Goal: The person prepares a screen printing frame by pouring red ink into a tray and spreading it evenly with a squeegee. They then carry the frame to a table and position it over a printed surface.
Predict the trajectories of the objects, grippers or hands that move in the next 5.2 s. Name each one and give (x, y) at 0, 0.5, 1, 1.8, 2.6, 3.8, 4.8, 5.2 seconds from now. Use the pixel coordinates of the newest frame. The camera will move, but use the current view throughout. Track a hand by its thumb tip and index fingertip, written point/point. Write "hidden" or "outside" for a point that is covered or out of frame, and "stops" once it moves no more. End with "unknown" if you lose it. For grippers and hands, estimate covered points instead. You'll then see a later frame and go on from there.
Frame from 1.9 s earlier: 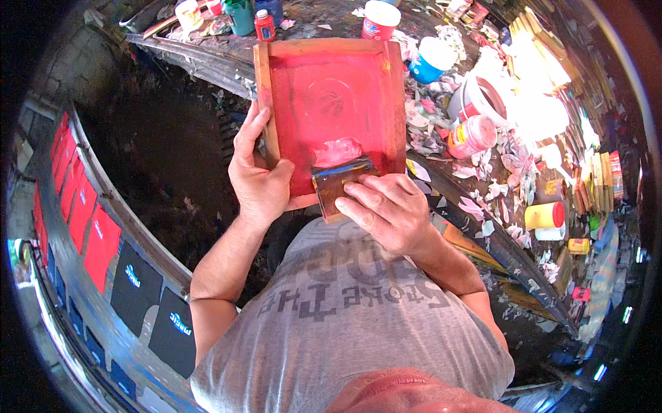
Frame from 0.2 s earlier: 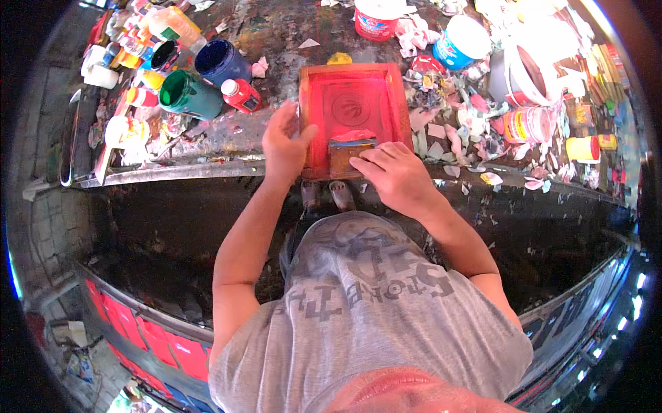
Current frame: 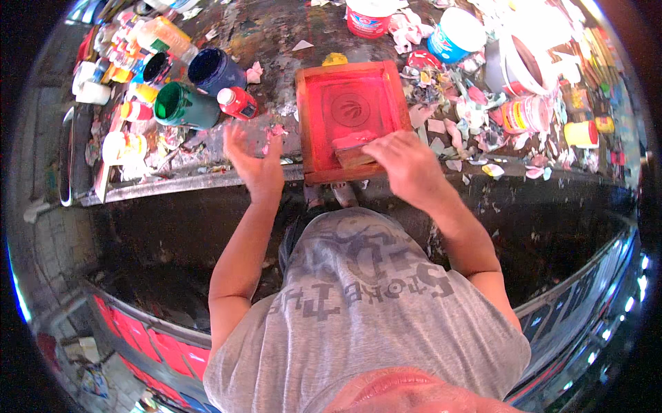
wooden squeegee with blue blade: (357, 154) (379, 140) (375, 153) (379, 153) (405, 121) (419, 130) stops
small red ink bottle: (239, 103) (239, 103) (239, 97) (280, 117) (272, 131) (331, 131) (350, 135) (351, 136)
white bottle cap: (225, 96) (225, 96) (230, 89) (283, 113) (274, 127) (409, 154) (464, 177) (460, 176)
left hand: (282, 137)/(237, 121) (267, 119)/(223, 105) (264, 101)/(228, 91) (292, 129)/(267, 98) (286, 142)/(263, 107) (309, 137)/(328, 105) (315, 136)/(342, 112) (319, 136)/(345, 113)
right hand: (382, 160)/(369, 148) (403, 146)/(392, 132) (402, 168)/(386, 151) (406, 157)/(401, 145) (417, 116)/(430, 95) (396, 145)/(402, 128) (436, 167)/(447, 152) (435, 166)/(445, 151)

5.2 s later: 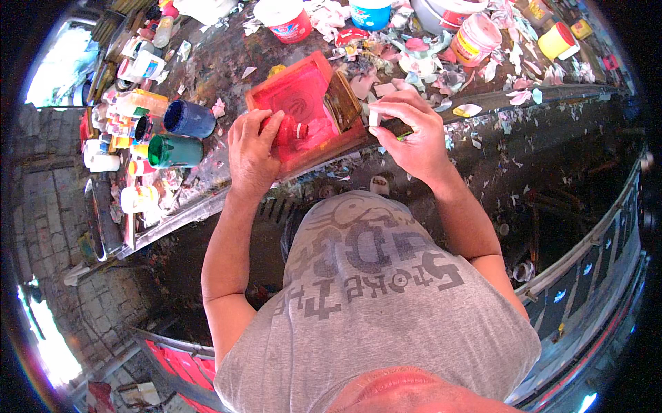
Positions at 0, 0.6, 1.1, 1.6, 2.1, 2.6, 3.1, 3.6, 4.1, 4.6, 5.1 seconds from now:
red wooden screen printing frame: (305, 114) (305, 114) (305, 114) (305, 114) (305, 114) (305, 114) (305, 114) (305, 106) (337, 105) (447, 155) (531, 197)
wooden squeegee with blue blade: (342, 101) (342, 101) (342, 101) (342, 101) (342, 101) (353, 98) (331, 115) (325, 147) (335, 153) (417, 212) (518, 242)
small red ink bottle: (288, 130) (290, 130) (290, 128) (283, 132) (269, 140) (211, 142) (207, 147) stops
white bottle cap: (373, 118) (375, 120) (377, 121) (304, 129) (259, 144) (199, 137) (193, 145) stops
left hand: (272, 141)/(282, 114) (274, 138)/(286, 112) (277, 140)/(283, 112) (294, 150)/(278, 114) (287, 151)/(268, 119) (229, 142)/(207, 138) (259, 146)/(247, 136) (271, 122)/(258, 110) (294, 113)/(277, 90) (409, 140)/(407, 102) (516, 178)/(524, 145)
right hand: (376, 126)/(372, 106) (376, 127)/(374, 108) (377, 128)/(374, 108) (317, 134)/(312, 115) (292, 142)/(274, 123) (357, 100)/(368, 79) (345, 119)/(340, 105) (349, 148)/(328, 139) (363, 173)/(339, 153) (425, 244)/(430, 220) (505, 271)/(521, 254)

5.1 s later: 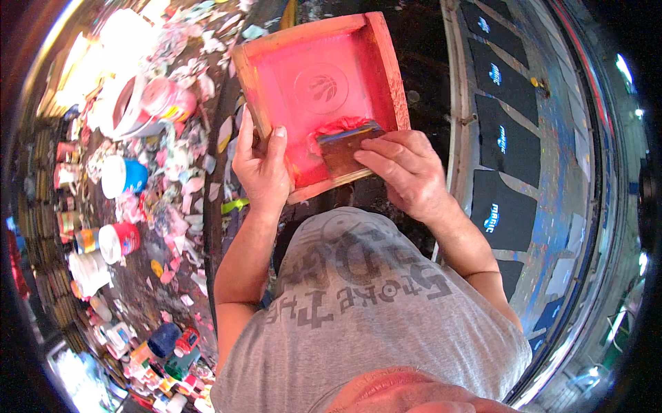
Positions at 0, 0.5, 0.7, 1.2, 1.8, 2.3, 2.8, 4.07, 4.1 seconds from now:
red wooden screen printing frame: (322, 101) (405, 64) (429, 53) (461, 57) (482, 74) (479, 65) (454, 39) outside outside
wooden squeegee with blue blade: (352, 151) (415, 105) (436, 86) (444, 63) (464, 78) (463, 69) (438, 45) outside outside
left hand: (277, 129)/(250, 103) (367, 57)/(351, 29) (397, 36)/(386, 12) (437, 27)/(438, 12) (463, 43)/(466, 27) (457, 35)/(460, 20) (429, 14)/outside outside outside
right hand: (377, 183)/(360, 158) (430, 135)/(427, 109) (442, 118)/(444, 92) (448, 91)/(455, 68) (462, 103)/(471, 84) (463, 95)/(471, 76) (442, 68)/(447, 48) outside outside

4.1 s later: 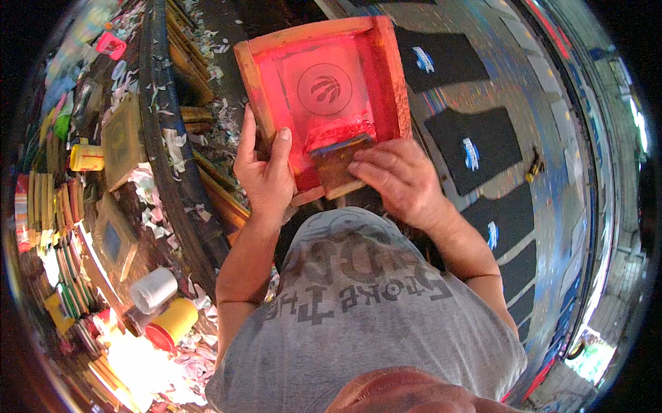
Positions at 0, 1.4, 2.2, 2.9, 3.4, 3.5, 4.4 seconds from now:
red wooden screen printing frame: (325, 103) outside outside outside outside outside outside
wooden squeegee with blue blade: (344, 166) outside outside outside outside outside outside
left hand: (283, 134)/(252, 109) outside outside outside outside outside outside
right hand: (377, 191)/(364, 169) outside outside outside stops

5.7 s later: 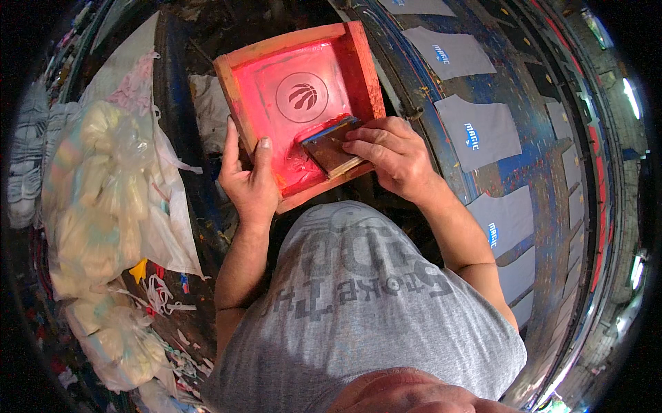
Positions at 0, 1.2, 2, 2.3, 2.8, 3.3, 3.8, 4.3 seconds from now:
red wooden screen printing frame: (302, 112) (270, 94) (235, 11) outside outside outside outside outside
wooden squeegee with blue blade: (334, 147) (307, 123) (252, 33) (218, 3) outside outside outside outside
left hand: (264, 139)/(233, 118) (242, 113)/(219, 99) (206, 25)/(194, 29) (182, 4)/(174, 7) outside outside outside outside
right hand: (371, 162)/(350, 147) (336, 131)/(319, 117) (275, 16)/(266, 2) (280, 21)/(272, 12) (289, 19)/(288, 14) outside outside outside

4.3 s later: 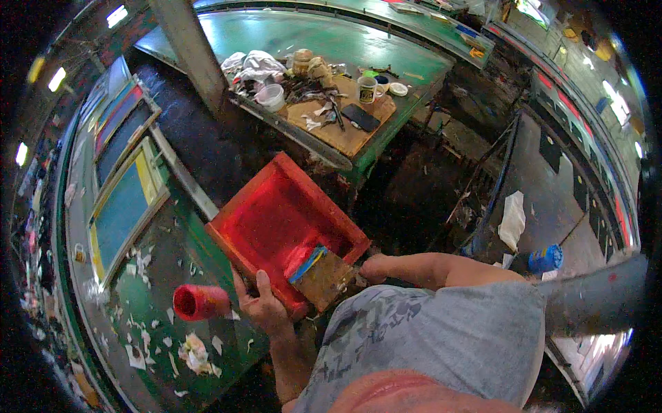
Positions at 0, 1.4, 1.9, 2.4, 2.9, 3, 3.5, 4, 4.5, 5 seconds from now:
red wooden screen printing frame: (288, 231) (469, 77) (499, 75) (509, 71) (510, 65) (509, 65) (507, 56) (508, 48) (521, 53) (531, 55)
wooden squeegee with blue blade: (322, 278) (467, 95) (496, 87) (506, 79) (508, 71) (508, 71) (507, 63) (508, 54) (519, 56) (526, 56)
left hand: (261, 273)/(236, 262) (453, 68)/(445, 61) (486, 65)/(483, 60) (499, 61)/(496, 58) (500, 57)/(497, 54) (500, 56)/(497, 53) (499, 48)/(495, 46) (500, 42)/(497, 40) (514, 47)/(513, 46) (525, 48)/(524, 47)
right hand: (370, 280)/(367, 276) (495, 128)/(495, 123) (533, 129)/(535, 126) (540, 112)/(541, 110) (528, 97)/(528, 94) (529, 96)/(529, 93) (533, 79)/(534, 76) (545, 92)/(549, 93) (557, 103)/(560, 107) (545, 42)/(544, 40)

